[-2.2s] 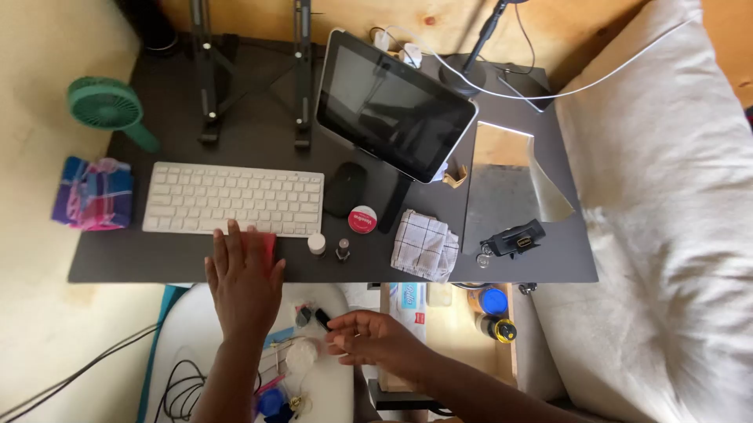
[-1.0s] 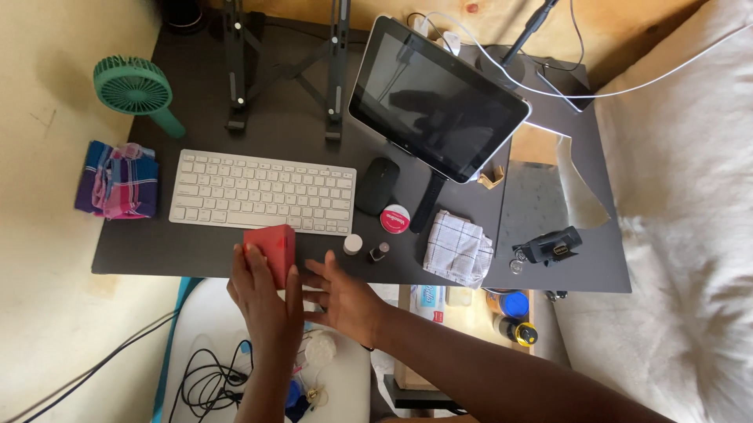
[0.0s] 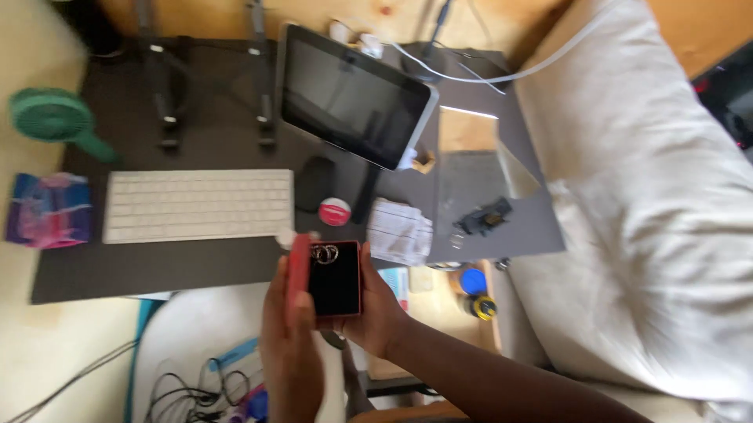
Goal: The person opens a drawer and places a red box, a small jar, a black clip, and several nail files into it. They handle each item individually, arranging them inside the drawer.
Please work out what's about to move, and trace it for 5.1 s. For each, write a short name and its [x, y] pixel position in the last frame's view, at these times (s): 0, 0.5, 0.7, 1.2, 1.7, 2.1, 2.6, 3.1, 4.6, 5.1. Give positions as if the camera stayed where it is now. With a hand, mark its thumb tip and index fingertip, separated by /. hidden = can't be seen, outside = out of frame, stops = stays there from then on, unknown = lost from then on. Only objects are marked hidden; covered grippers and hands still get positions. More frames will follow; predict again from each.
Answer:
red jewelry box: [333, 280] [490, 318] [529, 362] [546, 389] [506, 368] [489, 361] [503, 371] [492, 366] [518, 383] [508, 378]
red box lid with bow pattern: [298, 280] [418, 312] [459, 344] [487, 372] [457, 356] [428, 333] [448, 352] [504, 375] [516, 377] [508, 377]
small pale flat strip: hidden hidden hidden hidden [434, 374] [486, 347] [504, 359] [494, 355] hidden hidden
left hand: [298, 297]/[283, 264] [396, 331]/[401, 306] [438, 365]/[438, 336] [456, 374]/[462, 361] [432, 376]/[439, 346] [516, 408]/[520, 358] [423, 360]/[407, 327] [489, 402]/[498, 365] [540, 418]/[532, 370] [509, 401]/[466, 357]
right hand: [368, 247]/[314, 259] [522, 286]/[454, 287] [558, 326]/[496, 326] [574, 351]/[501, 353] [539, 334]/[464, 331] [511, 324]/[473, 337] [533, 330]/[464, 332] [521, 331]/[463, 328] [557, 335]/[463, 345] [525, 359]/[473, 335]

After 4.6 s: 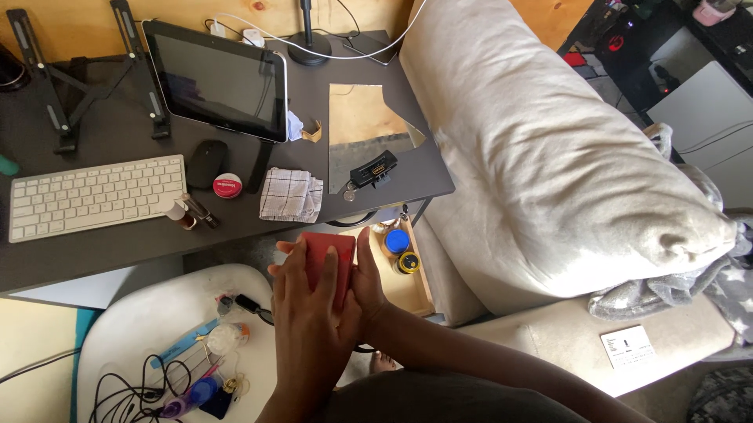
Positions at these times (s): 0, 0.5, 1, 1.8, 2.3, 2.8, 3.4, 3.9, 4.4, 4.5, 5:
red jewelry box: [329, 268] [330, 270] [324, 289] [370, 340] [398, 319] [376, 299] [373, 256] [359, 251] stops
red box lid with bow pattern: [327, 263] [330, 269] [324, 289] [370, 340] [398, 318] [376, 298] [373, 255] [359, 249] stops
left hand: [348, 293]/[332, 251] [322, 284]/[290, 259] [315, 294]/[317, 290] [350, 317]/[351, 312] [399, 333]/[393, 326] [372, 312]/[367, 308] [369, 270]/[357, 263] [354, 269]/[347, 262] stops
right hand: [370, 227]/[280, 245] [340, 250]/[300, 242] [331, 262]/[316, 267] [379, 334]/[369, 330] [407, 318]/[400, 313] [387, 316]/[383, 305] [380, 271]/[385, 267] [368, 265]/[370, 258] [364, 260]/[369, 256] [365, 260]/[371, 256] [369, 262]/[370, 254]

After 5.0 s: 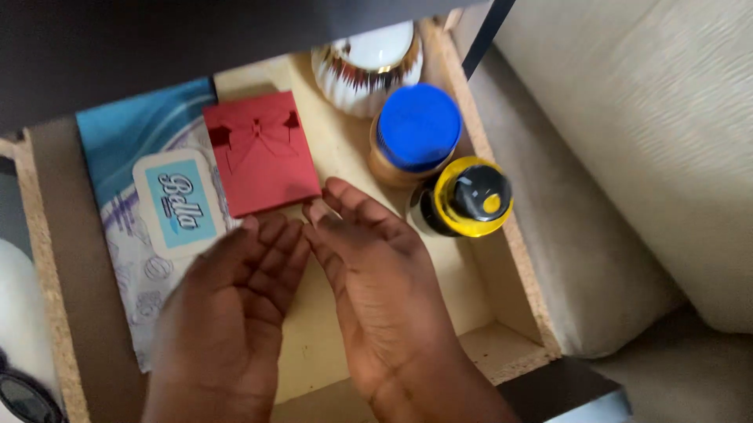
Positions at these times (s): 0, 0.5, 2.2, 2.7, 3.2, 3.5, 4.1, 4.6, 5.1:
red jewelry box: [262, 155] [279, 149] [262, 102] [265, 109] [256, 137] stops
red box lid with bow pattern: [261, 152] [278, 145] [258, 87] [262, 98] [266, 108] [266, 108] hidden hidden hidden
left hand: [251, 228]/[259, 222] [280, 239]/[245, 201] [255, 122]/[271, 104] [258, 152]/[274, 99] [257, 259]/[259, 198] [290, 383]/[297, 322] unknown
right hand: [313, 215]/[323, 182] [299, 249]/[331, 186] unknown

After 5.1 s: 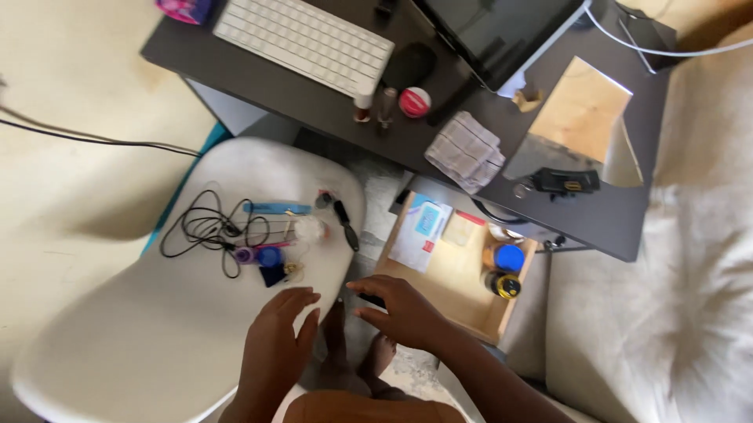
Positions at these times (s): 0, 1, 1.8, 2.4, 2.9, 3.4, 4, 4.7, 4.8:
clear cotton swab jar with orange label: [309, 230] [309, 230] [311, 220] [314, 225] [288, 221] [373, 257] [516, 301] [564, 322] [560, 323]
clear round jar lid: [308, 229] [308, 229] [310, 218] [309, 224] [262, 209] [340, 242] [495, 267] [583, 319] [581, 320]
left hand: [315, 313]/[319, 297] [249, 268]/[255, 256] [314, 225]/[294, 208] [316, 228]/[300, 211] [272, 203]/[268, 195] [358, 257]/[347, 214] [512, 251]/[515, 261] [614, 346]/[635, 296] [612, 342]/[632, 293]
right hand: [356, 312]/[348, 289] [303, 287]/[299, 268] [321, 207]/[329, 215] [317, 206]/[318, 217] [308, 204]/[294, 209] [394, 242]/[373, 237] [556, 307]/[521, 287] [579, 307]/[552, 300] [574, 305]/[551, 298]

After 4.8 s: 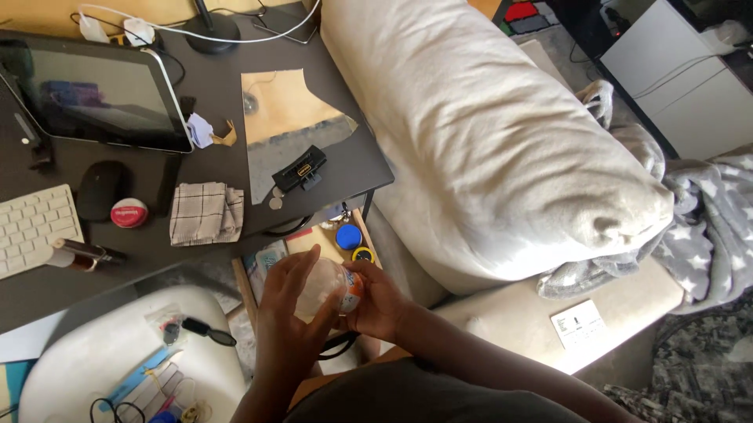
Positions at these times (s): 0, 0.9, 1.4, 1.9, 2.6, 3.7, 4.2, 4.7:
clear cotton swab jar with orange label: [335, 290] [317, 291] [305, 276] [294, 165] [287, 37] [293, 134] [291, 135] [310, 157]
clear round jar lid: [318, 289] [305, 286] [291, 272] [258, 144] outside [263, 108] [274, 116] [298, 139]
left hand: [336, 290]/[316, 248] [326, 282]/[306, 253] [317, 266]/[297, 236] [298, 121]/[259, 71] outside [308, 111]/[335, 43] [328, 112]/[334, 59] [342, 140]/[342, 110]
right hand: [342, 265]/[326, 275] [332, 262]/[314, 282] [326, 246]/[301, 263] [328, 126]/[293, 153] outside/[285, 55] [335, 69]/[287, 107] [342, 62]/[296, 110] [348, 97]/[304, 117]

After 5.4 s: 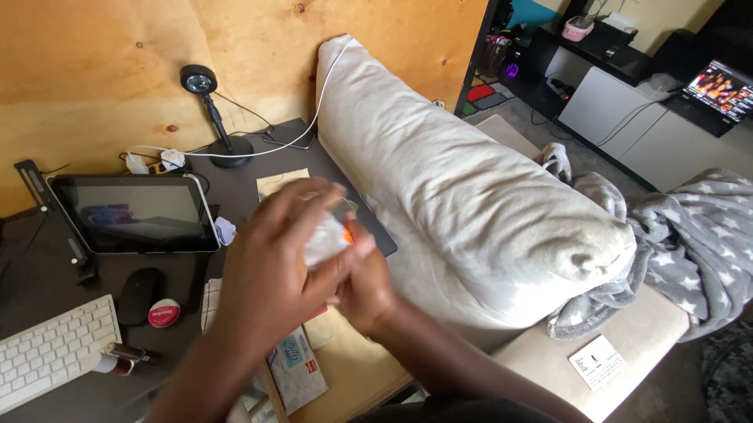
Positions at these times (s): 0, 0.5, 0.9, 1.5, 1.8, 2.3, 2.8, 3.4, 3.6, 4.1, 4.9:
clear cotton swab jar with orange label: [329, 242] [335, 268] [342, 274] [326, 256] [319, 267] [326, 274] [348, 297] [365, 371] [369, 372] [380, 354] [390, 342]
clear round jar lid: [325, 236] [331, 260] [334, 269] [317, 250] [318, 265] [325, 273] [346, 295] [365, 370] [368, 371] [381, 353] [390, 340]
left hand: [350, 241]/[338, 197] [367, 259]/[357, 238] [349, 248]/[349, 241] [314, 242]/[333, 236] [321, 254]/[326, 245] [306, 248]/[317, 252] [349, 300]/[341, 282] [359, 372]/[352, 357] [364, 375]/[356, 359] [377, 355]/[369, 350] [382, 349]/[380, 340]
right hand: [358, 213]/[329, 237] [352, 218]/[336, 248] [350, 223]/[329, 248] [356, 225]/[340, 254] [327, 242]/[316, 272] [323, 250]/[318, 275] [348, 276]/[344, 293] [367, 362]/[366, 357] [373, 363]/[372, 358] [380, 366]/[391, 352] [388, 356]/[392, 338]

